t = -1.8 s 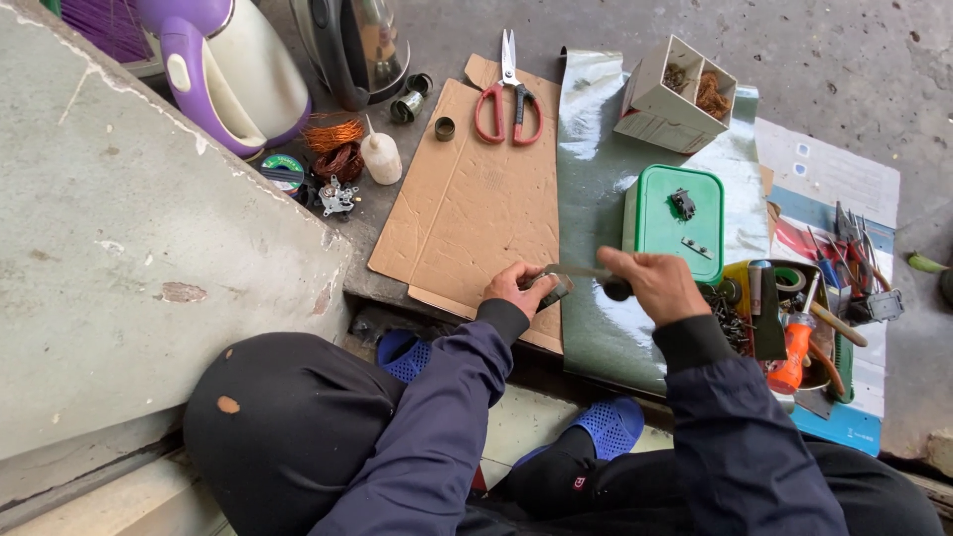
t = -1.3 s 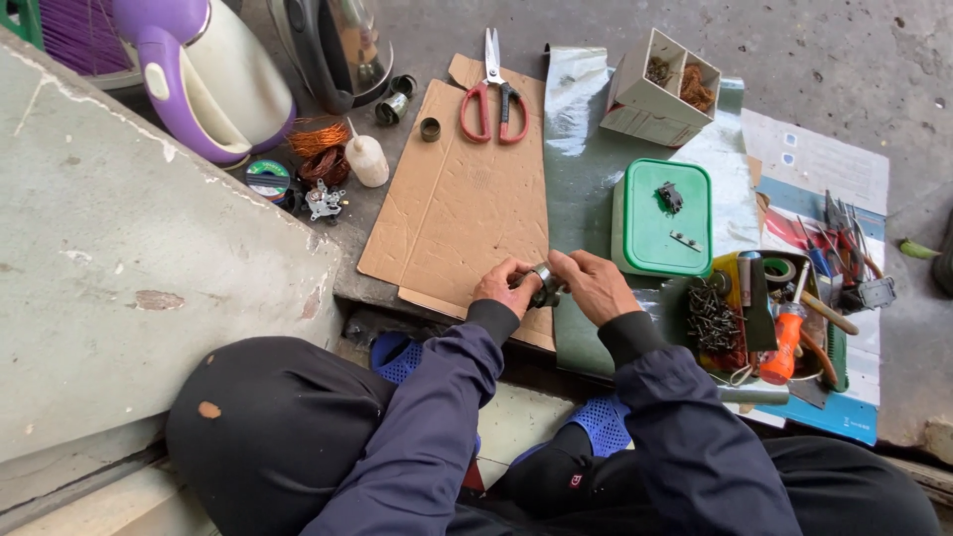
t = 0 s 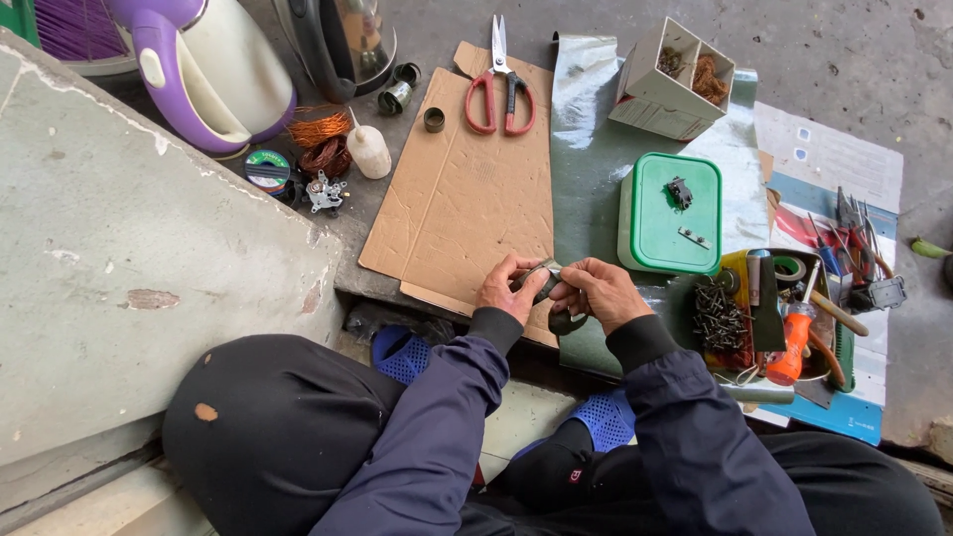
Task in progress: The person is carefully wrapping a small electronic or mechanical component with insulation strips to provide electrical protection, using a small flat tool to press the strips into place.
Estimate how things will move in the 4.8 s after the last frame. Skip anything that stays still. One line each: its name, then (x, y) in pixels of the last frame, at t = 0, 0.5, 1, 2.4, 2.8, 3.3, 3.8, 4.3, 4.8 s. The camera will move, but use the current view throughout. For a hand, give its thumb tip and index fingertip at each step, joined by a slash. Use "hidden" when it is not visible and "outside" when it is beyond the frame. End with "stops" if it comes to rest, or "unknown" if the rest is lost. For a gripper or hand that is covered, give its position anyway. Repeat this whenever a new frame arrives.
curled dark green insulation strip: (563, 310) (555, 305) (556, 322) (568, 316) (571, 323) (548, 312) (546, 309) (554, 306) (582, 312)
left hand: (548, 273)/(539, 268) (547, 269)/(541, 267) (521, 254)/(517, 250) (550, 267)/(541, 263) (548, 267)/(539, 263) (548, 269)/(538, 263) stops
right hand: (566, 271)/(565, 279) (562, 271)/(564, 280) (561, 308)/(564, 319) (568, 289)/(566, 298) (571, 299)/(570, 310) (551, 276)/(565, 288) (552, 280)/(566, 286) (556, 265)/(562, 287) (596, 282)/(598, 272)

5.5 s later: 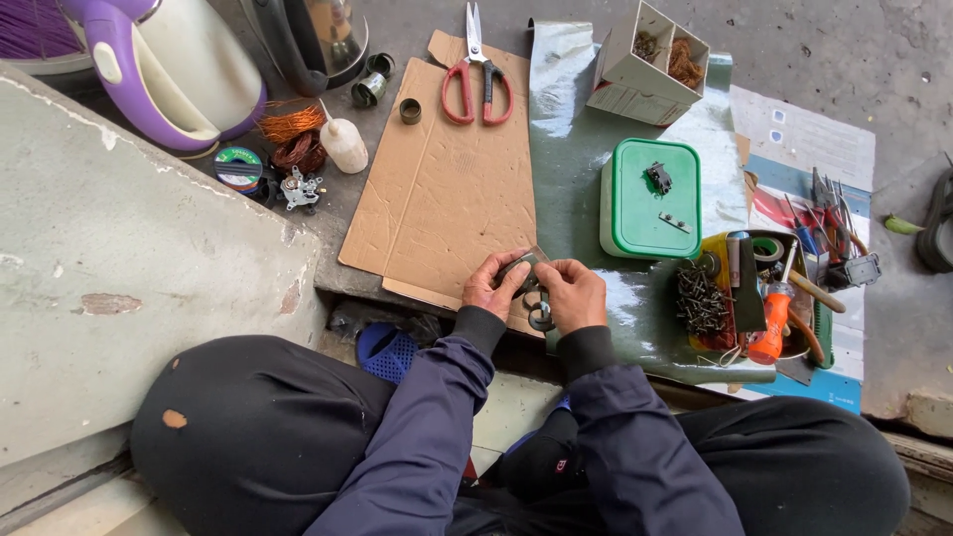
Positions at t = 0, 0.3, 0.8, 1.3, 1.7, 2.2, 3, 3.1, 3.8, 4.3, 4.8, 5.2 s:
curled dark green insulation strip: (538, 305) (542, 304) (544, 295) (543, 298) (541, 305) (565, 302) (571, 291) (561, 278) (555, 310) (545, 309) (541, 320) (538, 318)
left hand: (530, 265)/(525, 254) (536, 293)/(524, 248) (540, 286)/(529, 245) (538, 288)/(521, 255) (524, 256)/(510, 261) (527, 266)/(513, 267) stops
right hand: (538, 269)/(541, 273) (539, 265)/(542, 271) (543, 266)/(549, 272) (544, 266)/(545, 274) (542, 270)/(541, 276) (569, 262)/(567, 268) (586, 287)/(586, 261) (574, 283)/(577, 252) (553, 269)/(548, 272) (555, 275)/(553, 278) (552, 281)/(551, 284) (543, 280)/(545, 287)

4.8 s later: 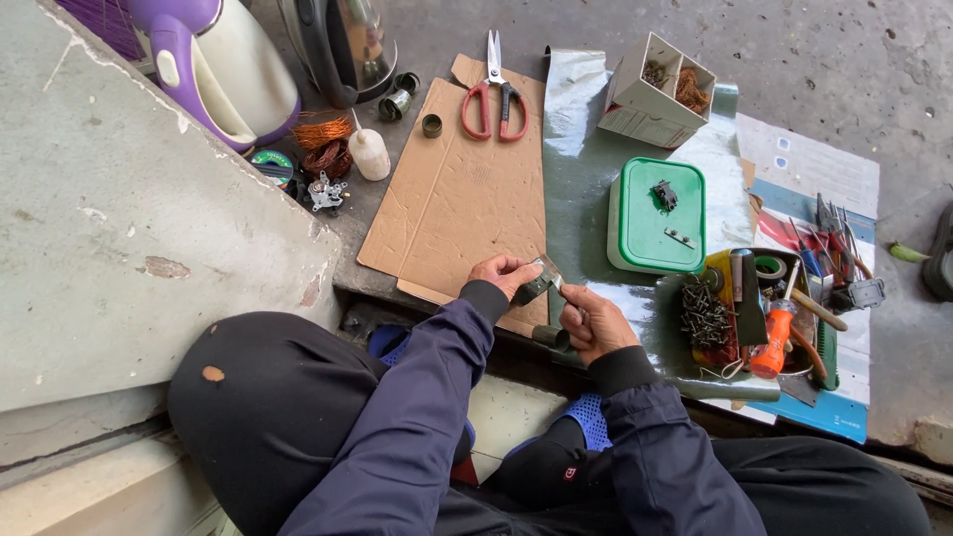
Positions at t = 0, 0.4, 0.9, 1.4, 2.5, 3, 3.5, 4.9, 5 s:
curled dark green insulation strip: (554, 325) (551, 324) (554, 320) (554, 319) (544, 302) (540, 301) (516, 263) (572, 266) (566, 261)
left hand: (545, 273)/(533, 271) (544, 273)/(532, 271) (544, 273)/(532, 271) (543, 273)/(532, 270) (542, 280)/(529, 280) (544, 279)/(530, 277) (540, 276)/(509, 268) (548, 268)/(538, 262) (548, 269)/(537, 261)
right hand: (565, 287)/(564, 291) (557, 287)/(558, 295) (558, 283)/(563, 294) (556, 283)/(559, 293) (560, 291)/(559, 290) (560, 290)/(560, 290) (577, 281)/(563, 287) (547, 255)/(556, 263) (545, 243)/(548, 253)

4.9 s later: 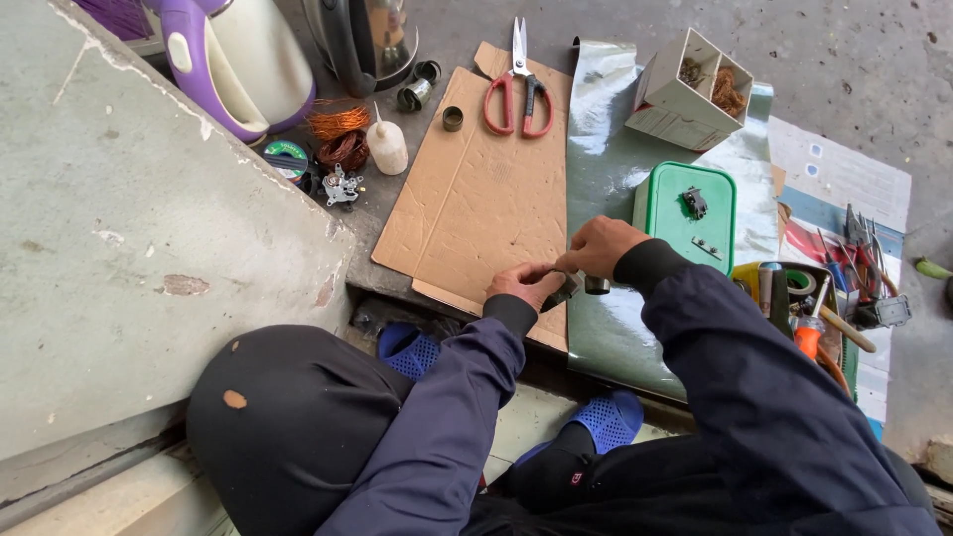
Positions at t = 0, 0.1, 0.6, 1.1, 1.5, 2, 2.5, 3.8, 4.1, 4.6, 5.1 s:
curled dark green insulation strip: (591, 278) (586, 274) (565, 260) (566, 260) (564, 260) (579, 268) (597, 310) (593, 286) (595, 307) (590, 322) (588, 323)
right hand: (566, 266)/(574, 274) (565, 254)/(568, 264) (556, 232)/(555, 240) (562, 229)/(560, 237) (560, 229)/(558, 237) (570, 236)/(569, 248) (585, 277)/(591, 298) (587, 249)/(587, 270) (586, 270)/(589, 292) (580, 284)/(582, 304) (578, 284)/(580, 306)

